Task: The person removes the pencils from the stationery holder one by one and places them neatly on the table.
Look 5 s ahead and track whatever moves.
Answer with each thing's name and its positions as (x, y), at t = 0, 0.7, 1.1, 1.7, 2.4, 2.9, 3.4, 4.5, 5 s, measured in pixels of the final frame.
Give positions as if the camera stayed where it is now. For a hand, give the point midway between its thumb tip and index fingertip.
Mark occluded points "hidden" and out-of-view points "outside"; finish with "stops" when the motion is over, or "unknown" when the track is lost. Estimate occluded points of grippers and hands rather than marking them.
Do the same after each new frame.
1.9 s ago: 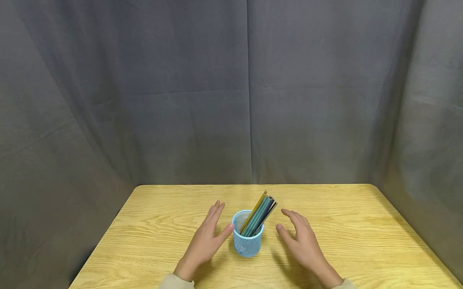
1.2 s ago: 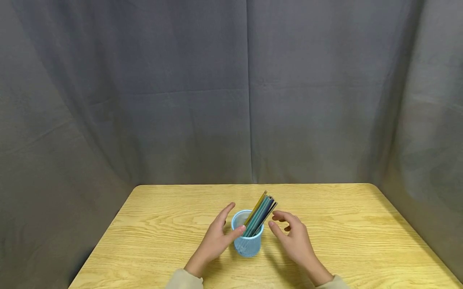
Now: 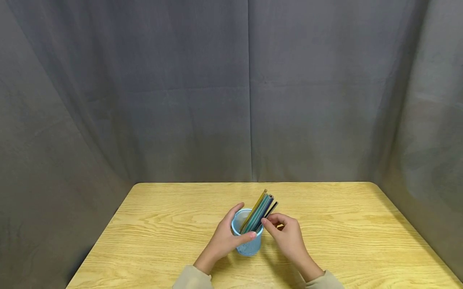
black striped pencil: (265, 219) (268, 216) (271, 213) (280, 208) (283, 219) (281, 229) (279, 235) (279, 243) (279, 245)
right hand: (262, 216) (266, 212) (271, 208) (280, 201) (284, 205) (280, 213) (278, 218) (276, 224) (275, 226)

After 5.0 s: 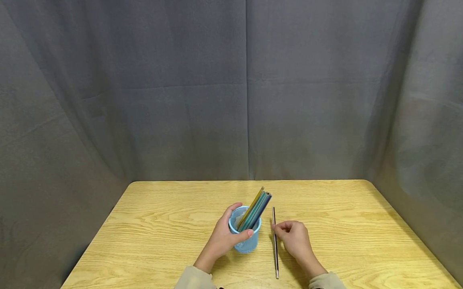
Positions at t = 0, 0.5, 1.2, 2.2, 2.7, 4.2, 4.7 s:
right hand: (272, 223) (271, 227) (271, 231) (271, 229) (270, 223) (264, 213) (262, 213)

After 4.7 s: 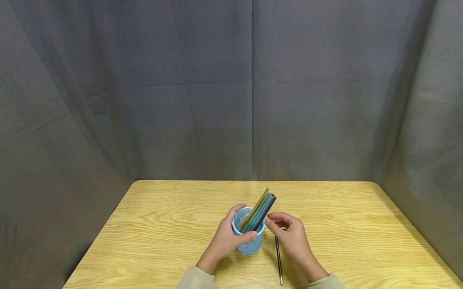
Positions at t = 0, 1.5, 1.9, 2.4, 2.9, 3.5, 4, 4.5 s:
dark blue pencil: (263, 215) (263, 215) (264, 217) (264, 217) (264, 216) (267, 213) (270, 212) (274, 210)
right hand: (265, 214) (261, 214) (261, 214) (262, 214) (263, 214) (265, 210) (270, 206) (274, 203)

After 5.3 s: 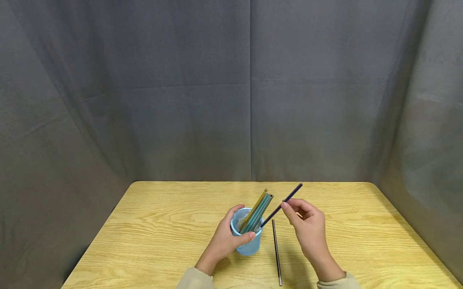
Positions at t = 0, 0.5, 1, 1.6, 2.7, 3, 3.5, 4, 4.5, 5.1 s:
dark blue pencil: (281, 206) (285, 206) (285, 212) (285, 220) (284, 232) (285, 236) (284, 239) (284, 241) (282, 245) (280, 249)
right hand: (281, 201) (285, 200) (285, 203) (285, 207) (281, 217) (281, 219) (280, 221) (280, 224) (278, 227) (276, 232)

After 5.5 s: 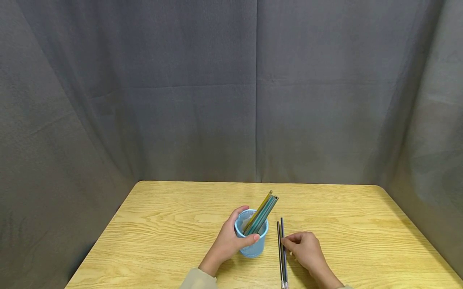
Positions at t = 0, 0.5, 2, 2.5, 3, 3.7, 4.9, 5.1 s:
right hand: (280, 236) (280, 237) (280, 238) (281, 238) (281, 237) (278, 229) (272, 219) (272, 219)

